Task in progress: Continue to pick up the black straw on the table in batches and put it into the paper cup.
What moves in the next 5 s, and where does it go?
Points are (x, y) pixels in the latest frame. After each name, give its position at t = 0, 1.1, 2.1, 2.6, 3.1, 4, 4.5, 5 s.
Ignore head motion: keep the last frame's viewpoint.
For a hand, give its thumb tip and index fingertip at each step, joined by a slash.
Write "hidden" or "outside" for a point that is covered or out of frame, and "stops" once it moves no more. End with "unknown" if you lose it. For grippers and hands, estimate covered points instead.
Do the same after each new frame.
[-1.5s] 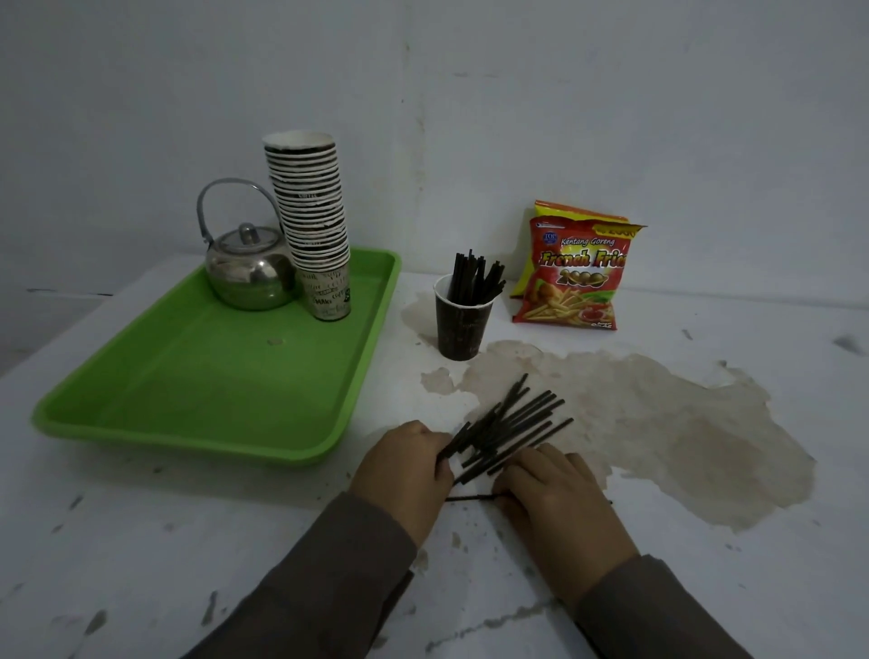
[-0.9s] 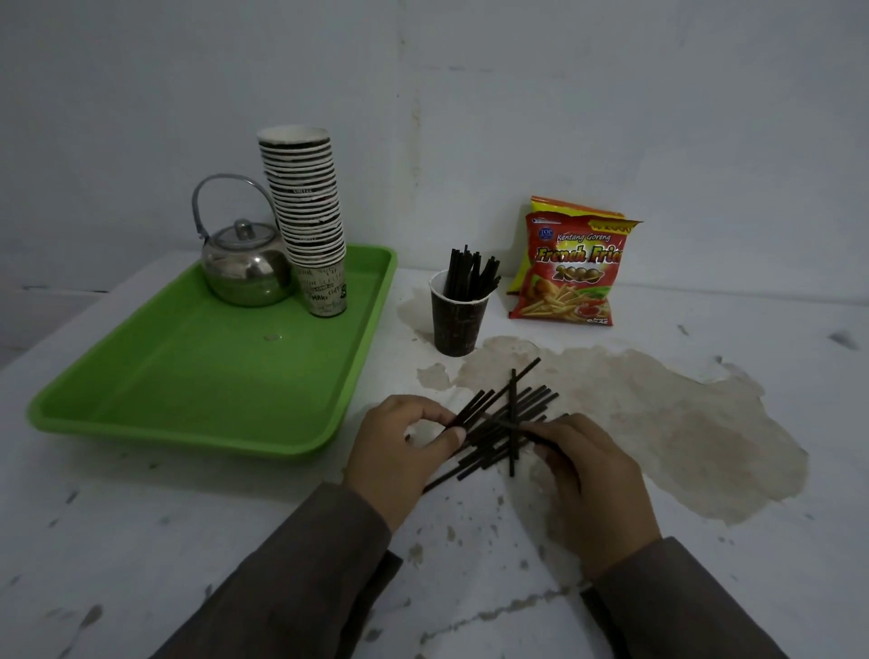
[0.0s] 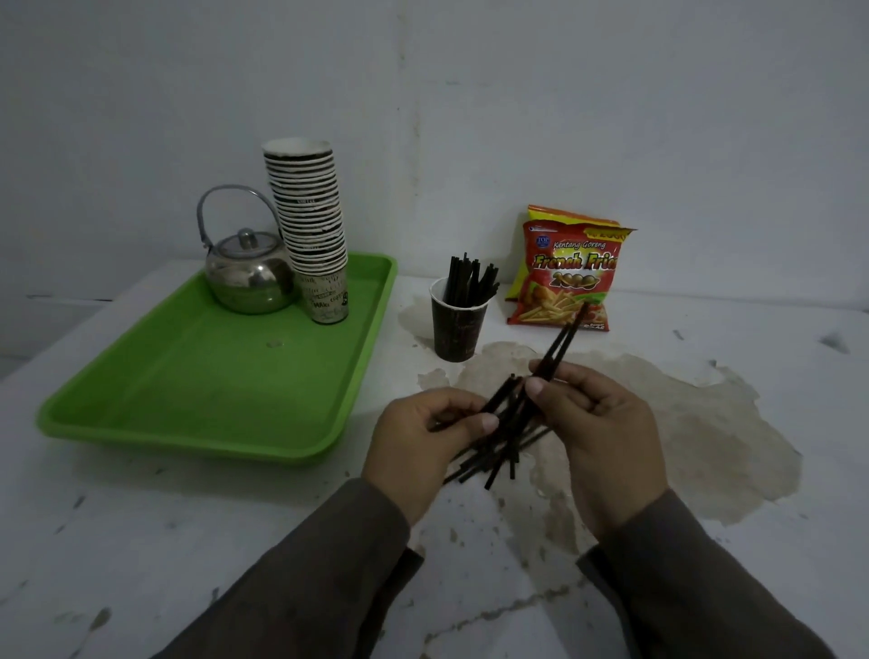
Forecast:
small bunch of black straws: (492, 406) (457, 264) hidden hidden hidden hidden hidden hidden
small bunch of black straws: (545, 372) (471, 264) hidden hidden hidden hidden hidden hidden
small bunch of black straws: hidden hidden hidden (469, 432) (490, 429) (504, 412) (495, 356) (457, 210)
small bunch of black straws: hidden hidden (512, 422) (513, 423) (536, 407) (535, 422) (523, 376) (512, 216)
left hand: (494, 424)/(500, 415) (456, 281)/(470, 220) (447, 347)/(462, 331) (478, 435)/(477, 409) (502, 422)/(498, 409) (498, 425)/(503, 422) (501, 364)/(511, 340) (463, 200)/(466, 187)
right hand: (528, 385)/(528, 363) (472, 285)/(485, 201) (520, 342)/(507, 330) (501, 409)/(512, 400) (536, 408)/(530, 392) (526, 414)/(524, 415) (515, 370)/(510, 374) (506, 222)/(549, 138)

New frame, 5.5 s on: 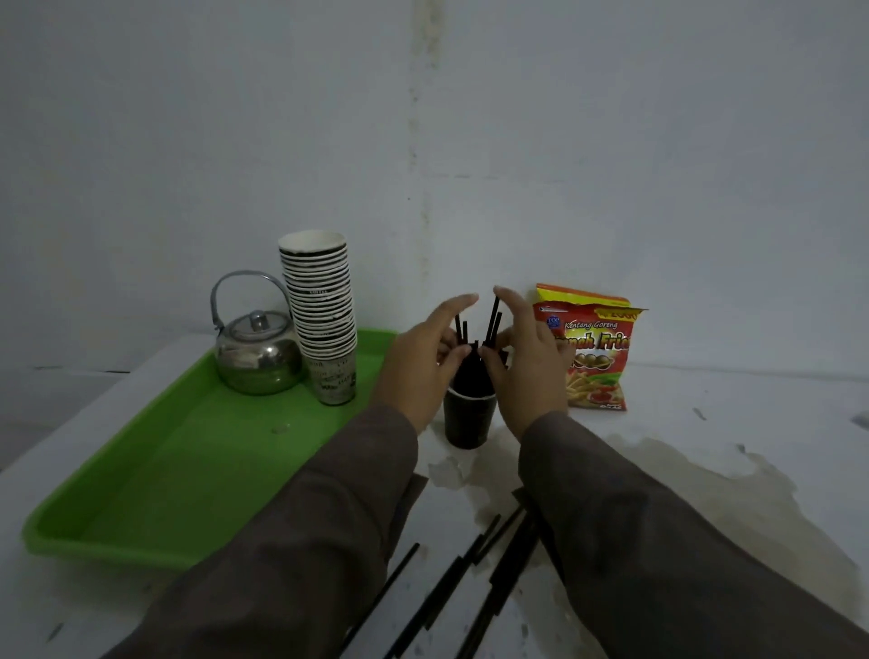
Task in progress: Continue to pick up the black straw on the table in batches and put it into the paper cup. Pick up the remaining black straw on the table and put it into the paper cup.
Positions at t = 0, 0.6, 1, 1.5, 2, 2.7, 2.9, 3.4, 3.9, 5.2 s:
small bunch of black straws: hidden hidden hidden hidden (410, 564) (451, 583) (450, 591) (449, 587) (446, 576) (459, 407)
small bunch of black straws: hidden hidden (470, 643) (470, 643) (484, 634) (514, 591) (510, 598) (486, 624) (573, 529) (525, 442)
left hand: (466, 345)/(479, 291) (465, 356)/(471, 321) (446, 461)/(462, 446) (432, 560)/(442, 544) (388, 573)/(405, 556) (442, 577)/(444, 578) (443, 590)/(445, 586) (438, 590)/(448, 582) (448, 565)/(449, 577) (471, 404)/(472, 370)
right hand: (487, 341)/(500, 284) (493, 348)/(485, 337) (517, 457)/(502, 442) (474, 655)/(456, 633) (490, 622)/(485, 635) (525, 585)/(515, 582) (520, 607)/(508, 599) (503, 645)/(491, 638) (565, 533)/(568, 531) (522, 441)/(509, 433)

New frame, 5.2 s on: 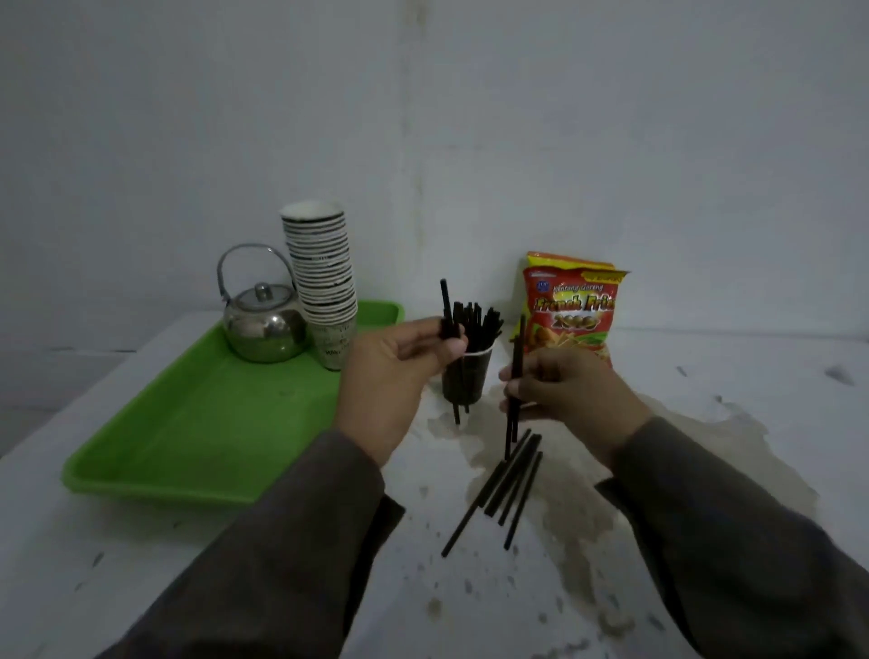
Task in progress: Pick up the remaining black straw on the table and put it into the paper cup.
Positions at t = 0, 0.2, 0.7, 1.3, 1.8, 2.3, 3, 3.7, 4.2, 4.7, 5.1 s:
small bunch of black straws: (452, 349) (446, 255) (444, 285) hidden hidden hidden hidden hidden hidden hidden hidden
small bunch of black straws: (515, 387) (521, 282) (492, 285) hidden hidden hidden hidden hidden hidden hidden hidden
single black straw: (472, 510) (472, 510) (472, 510) (472, 510) (472, 510) (474, 513) (455, 486) (444, 269) (453, 308) hidden hidden
pair of black straws: (521, 499) (521, 499) (521, 499) (521, 499) (521, 499) (511, 473) (531, 448) (518, 271) (474, 305) hidden hidden
left hand: (462, 345)/(463, 315) (452, 253)/(446, 226) (453, 295)/(430, 227) (452, 325)/(465, 293) (475, 441)/(493, 425) (490, 477)/(488, 458) (465, 453)/(475, 444) (449, 262)/(444, 204) (454, 313)/(463, 292) (448, 317)/(464, 293) (461, 407)/(475, 393)
right hand: (511, 384)/(499, 376) (519, 278)/(534, 204) (482, 302)/(510, 240) (492, 301)/(486, 281) (518, 456)/(545, 481) (502, 476)/(524, 495) (525, 445)/(513, 423) (511, 287)/(555, 204) (474, 330)/(464, 283) (478, 312)/(474, 283) (499, 427)/(503, 421)

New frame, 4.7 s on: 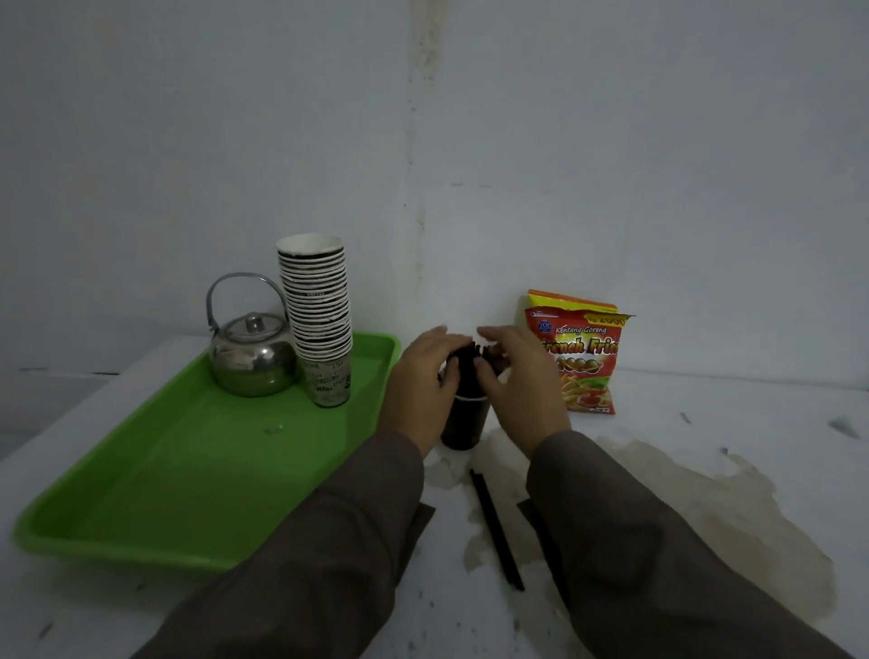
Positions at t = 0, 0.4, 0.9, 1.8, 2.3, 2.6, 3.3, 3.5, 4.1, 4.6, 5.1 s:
dark paper cup holding straws: (464, 417) (464, 417) (464, 417) (464, 417) (464, 417) (464, 417) (464, 417) (464, 417) (464, 417) (471, 407) (467, 394)
small bunch of black straws: (497, 531) (497, 531) (491, 528) (544, 505) (545, 468) (516, 409) (506, 340) (500, 350) hidden hidden hidden
single black straw: hidden hidden hidden (493, 541) (467, 492) (472, 368) (458, 338) hidden hidden hidden hidden
left hand: (448, 361)/(465, 336) (460, 460)/(475, 445) (456, 488)/(472, 479) (513, 541)/(521, 535) (480, 486)/(517, 465) (469, 367)/(499, 328) (463, 342)/(467, 315) (459, 361)/(463, 340) (449, 355)/(444, 311) (455, 373)/(457, 351) (452, 362)/(446, 339)
right hand: (480, 357)/(477, 326) (499, 481)/(502, 472) (486, 517)/(491, 520) (539, 490)/(528, 486) (540, 454)/(538, 437) (509, 394)/(528, 309) (496, 352)/(517, 303) (492, 362)/(505, 321) (507, 352)/(507, 332) (465, 395)/(487, 363) (477, 371)/(484, 346)

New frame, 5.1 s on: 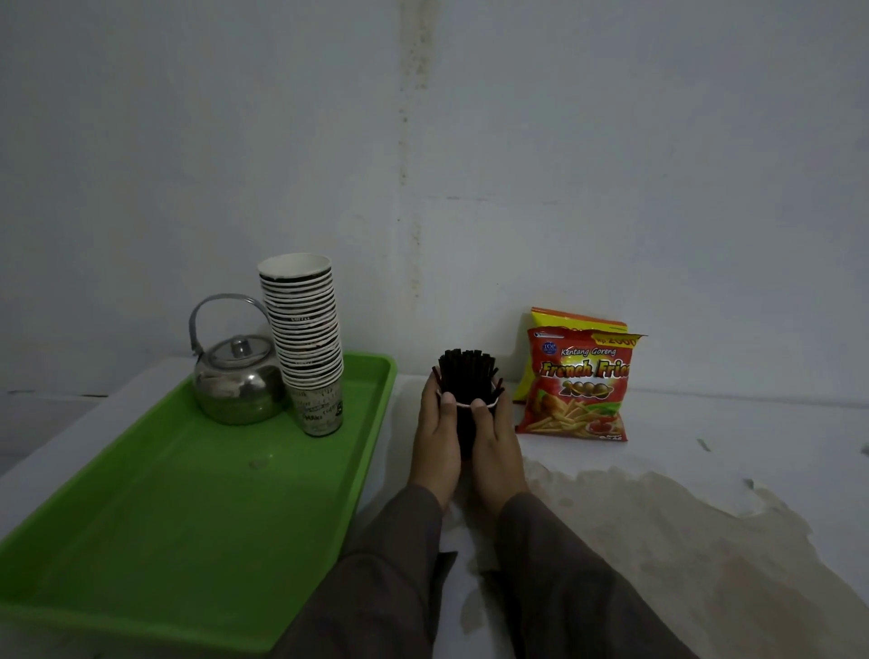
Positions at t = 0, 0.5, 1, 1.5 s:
dark paper cup holding straws: (466, 425) (462, 393) (461, 394) (455, 394)
left hand: (449, 390)/(443, 363) (450, 368)/(441, 345) (450, 372)/(438, 350) (445, 379)/(429, 355)
right hand: (476, 399)/(483, 371) (475, 369)/(473, 351) stops

